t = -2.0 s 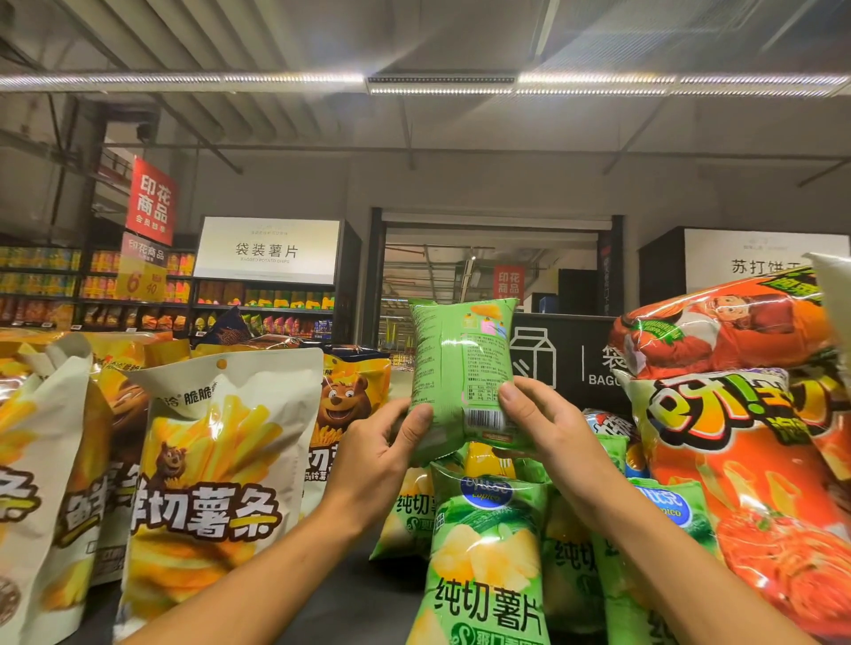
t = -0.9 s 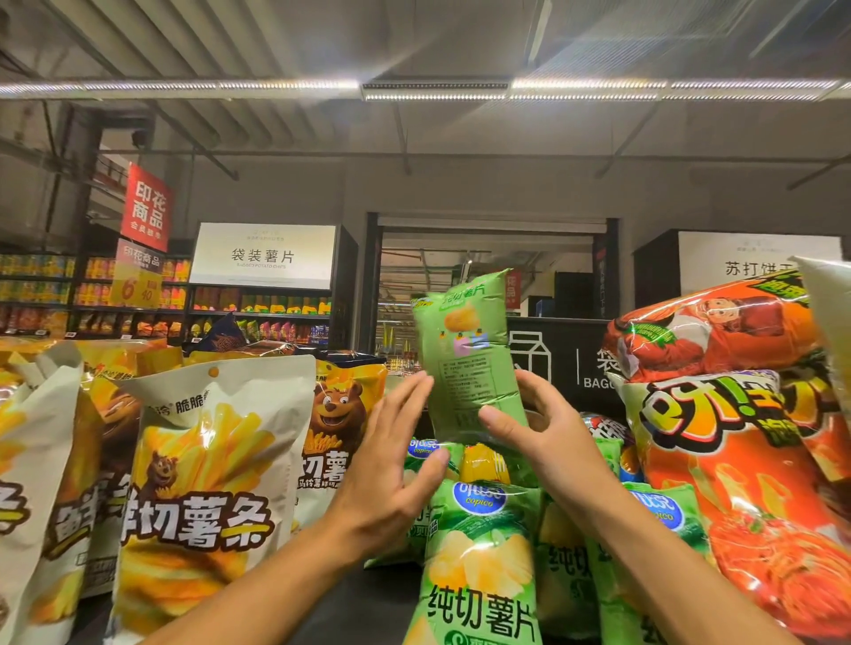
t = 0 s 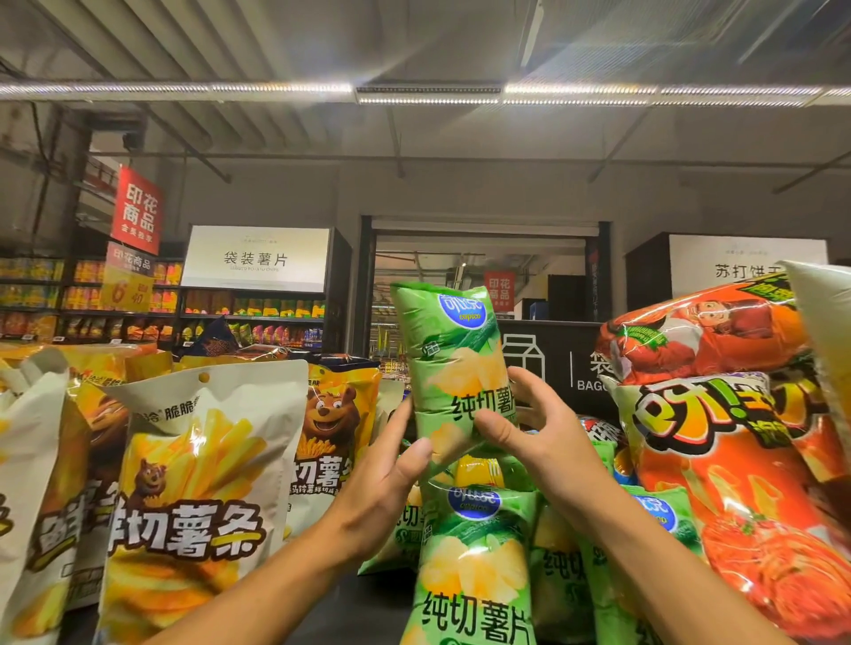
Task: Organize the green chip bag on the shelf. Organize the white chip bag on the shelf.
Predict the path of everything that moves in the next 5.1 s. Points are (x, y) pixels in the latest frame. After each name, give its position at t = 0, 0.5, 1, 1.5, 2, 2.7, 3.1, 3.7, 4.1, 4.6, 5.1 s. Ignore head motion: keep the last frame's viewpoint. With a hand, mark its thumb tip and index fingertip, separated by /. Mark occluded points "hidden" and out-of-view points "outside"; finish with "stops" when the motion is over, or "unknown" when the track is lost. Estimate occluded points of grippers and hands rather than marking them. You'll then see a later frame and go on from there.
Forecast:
green chip bag: (456, 370) (446, 370) (450, 366) (439, 362) (382, 377) (396, 467) (395, 512) (386, 529) stops
left hand: (439, 438)/(444, 384) (437, 438)/(437, 396) (427, 427)/(421, 377) (425, 427)/(406, 368) (384, 422)/(341, 384) (387, 501)/(367, 472) (378, 563)/(370, 520) (316, 527)/(328, 479) (231, 536)/(253, 520) (102, 517)/(109, 478) (140, 580)/(164, 500)
right hand: (476, 423)/(495, 366) (482, 402)/(483, 367) (483, 412)/(489, 366) (478, 415)/(480, 369) (471, 427)/(471, 390) (471, 435)/(477, 393) (483, 416)/(491, 374) (487, 416)/(493, 360) (466, 440)/(450, 397) (391, 482)/(379, 447) (204, 566)/(253, 490)

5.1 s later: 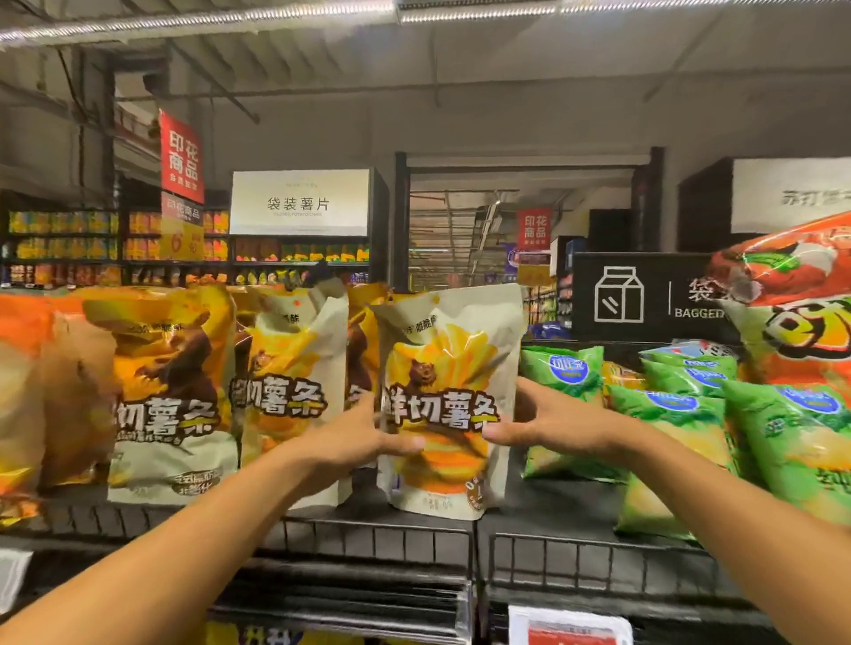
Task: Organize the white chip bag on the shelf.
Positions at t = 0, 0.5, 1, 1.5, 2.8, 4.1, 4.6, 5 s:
white and yellow fries pouch: (447, 402) (477, 346) (482, 315) (488, 329) (487, 332) (488, 331) (487, 333) (497, 321)
left hand: (428, 444)/(400, 397) (469, 375)/(459, 348) (470, 336)/(460, 317) (468, 368)/(462, 341) (469, 363)/(460, 342) (468, 369)/(460, 343) (469, 367)/(460, 344) (470, 360)/(440, 319)
right hand: (480, 432)/(475, 388) (515, 339)/(507, 328) (496, 346)/(501, 318) (511, 359)/(505, 340) (517, 345)/(508, 336) (511, 363)/(507, 337) (513, 363)/(505, 341) (518, 355)/(513, 334)

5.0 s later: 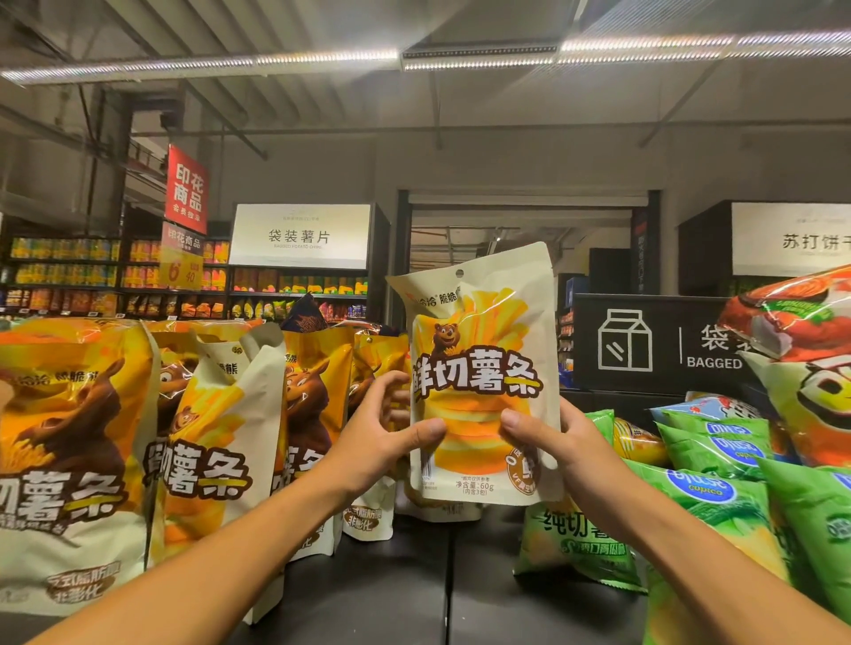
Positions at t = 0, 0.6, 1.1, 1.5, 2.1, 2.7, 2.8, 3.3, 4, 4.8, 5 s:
white and yellow fries pouch: (481, 378) (469, 356) (450, 392) (455, 398) (465, 381) (476, 389) (476, 389) (478, 394) (479, 407) (474, 387) (474, 388)
left hand: (444, 430)/(416, 371) (433, 410)/(432, 359) (427, 400)/(450, 400) (421, 389)/(439, 394) (432, 440)/(432, 401) (441, 463)/(442, 403) (439, 464)/(443, 405) (442, 454)/(445, 413) (442, 442)/(455, 421) (444, 458)/(445, 403) (444, 457)/(444, 401)
right hand: (505, 424)/(502, 392) (552, 371)/(509, 365) (495, 426)/(509, 373) (506, 425)/(507, 382) (515, 413)/(520, 382) (504, 433)/(511, 388) (503, 437)/(511, 387) (518, 416)/(512, 388) (525, 399)/(507, 402) (520, 413)/(509, 391) (519, 414)/(508, 392)

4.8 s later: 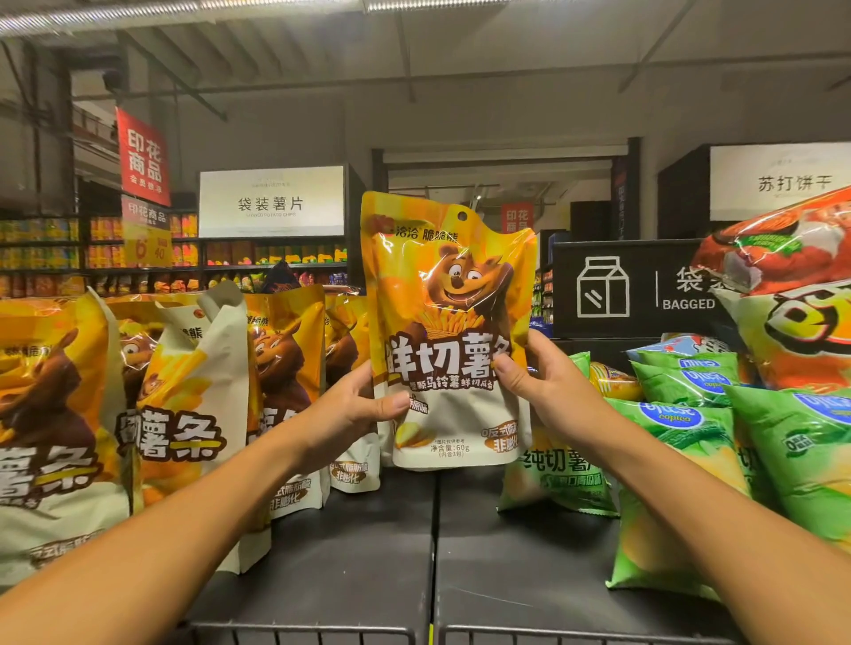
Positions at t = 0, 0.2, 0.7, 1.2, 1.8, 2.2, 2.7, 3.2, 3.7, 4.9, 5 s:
white and yellow fries pouch: (449, 335) (449, 336) (455, 342) (458, 344) (457, 344) (457, 343) (457, 344) (448, 337) (416, 297) (448, 339) (453, 350)
left hand: (421, 405)/(422, 354) (420, 403)/(421, 351) (418, 397)/(421, 357) (421, 394)/(422, 357) (418, 392)/(422, 357) (409, 396)/(420, 359) (424, 395)/(421, 358) (421, 395)/(423, 360) (388, 352)/(394, 329) (452, 423)/(385, 311) (457, 429)/(385, 312)
right hand: (495, 356)/(485, 337) (494, 358)/(484, 339) (489, 356)/(499, 335) (492, 355)/(501, 333) (493, 353)/(499, 336) (493, 354)/(499, 337) (495, 353)/(496, 335) (498, 339)/(485, 332) (492, 343)/(501, 306) (501, 337)/(466, 334) (485, 358)/(468, 342)

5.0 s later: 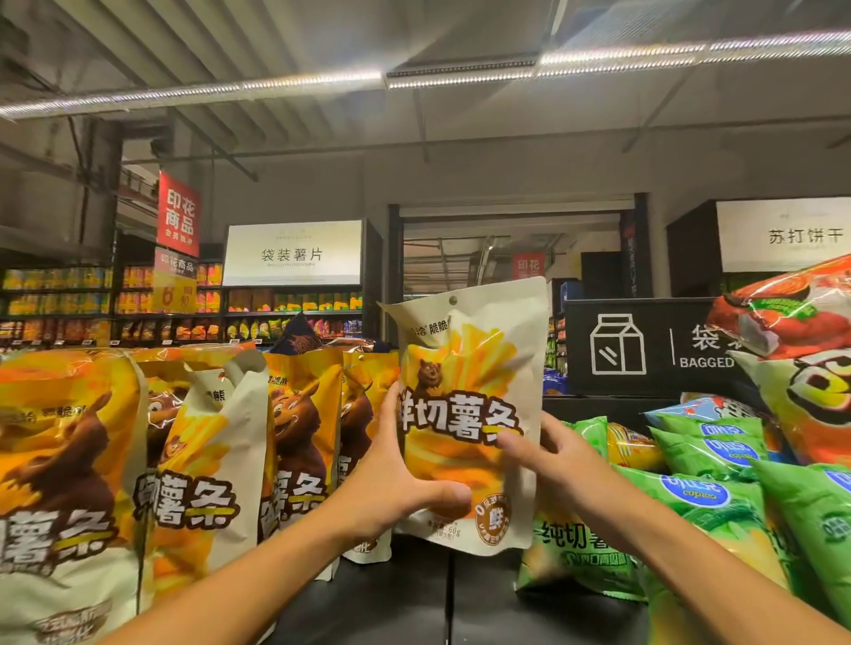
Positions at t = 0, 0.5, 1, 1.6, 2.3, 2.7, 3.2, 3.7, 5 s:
white and yellow fries pouch: (468, 415) (461, 431) (442, 456) (434, 469) (435, 474) (432, 486) stops
white and yellow fries pouch: (206, 492) (206, 492) (206, 492) (206, 492) (206, 492) (206, 492) (206, 492) (205, 497) (328, 356)
left hand: (472, 502)/(402, 375) (441, 456)/(395, 377) (428, 490)/(392, 418) (419, 500)/(372, 422) (417, 489)/(359, 398) (403, 471)/(365, 394) (185, 470)/(197, 425) (156, 428)/(167, 378) (280, 404)/(291, 334)
right hand: (501, 428)/(483, 408) (491, 462)/(485, 424) (473, 484)/(473, 438) (472, 482)/(481, 445) (473, 464)/(491, 403) (483, 433)/(510, 372) (346, 491)/(360, 407) (184, 521)/(251, 450) (346, 357)/(364, 339)

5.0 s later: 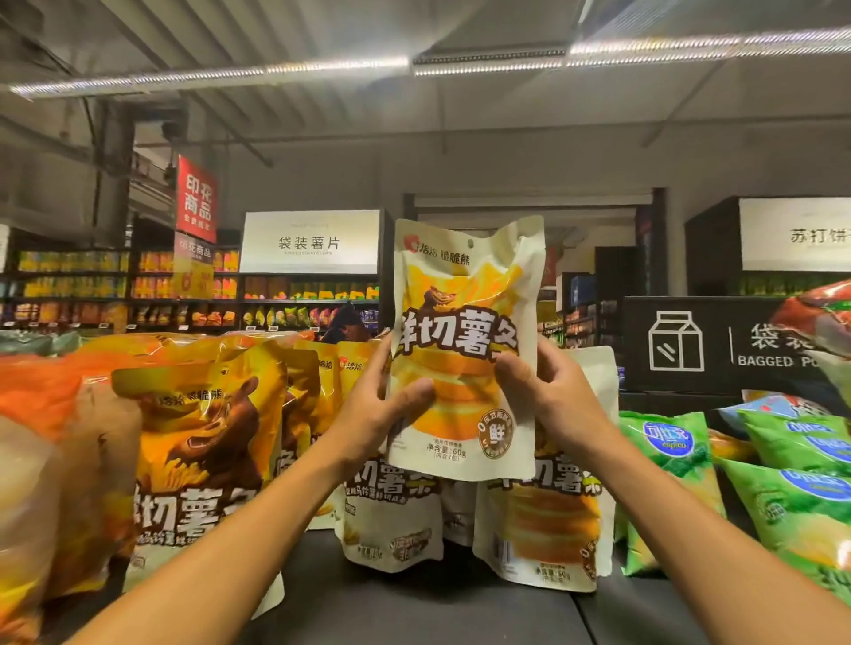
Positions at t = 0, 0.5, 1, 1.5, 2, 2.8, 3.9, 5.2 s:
white and yellow fries pouch: (463, 348) (448, 349) (440, 344) (426, 341) (446, 337) (455, 328) (427, 335) (518, 478)
left hand: (445, 394)/(418, 326) (440, 395)/(407, 335) (402, 378)/(391, 341) (382, 383)/(384, 347) (407, 386)/(377, 319) (413, 395)/(405, 339) (395, 420)/(380, 328) (475, 420)/(491, 460)
right hand: (497, 350)/(493, 332) (489, 377)/(497, 324) (481, 393)/(495, 319) (474, 400)/(487, 339) (499, 371)/(481, 350) (519, 358)/(509, 334) (447, 411)/(460, 336) (584, 433)/(535, 463)

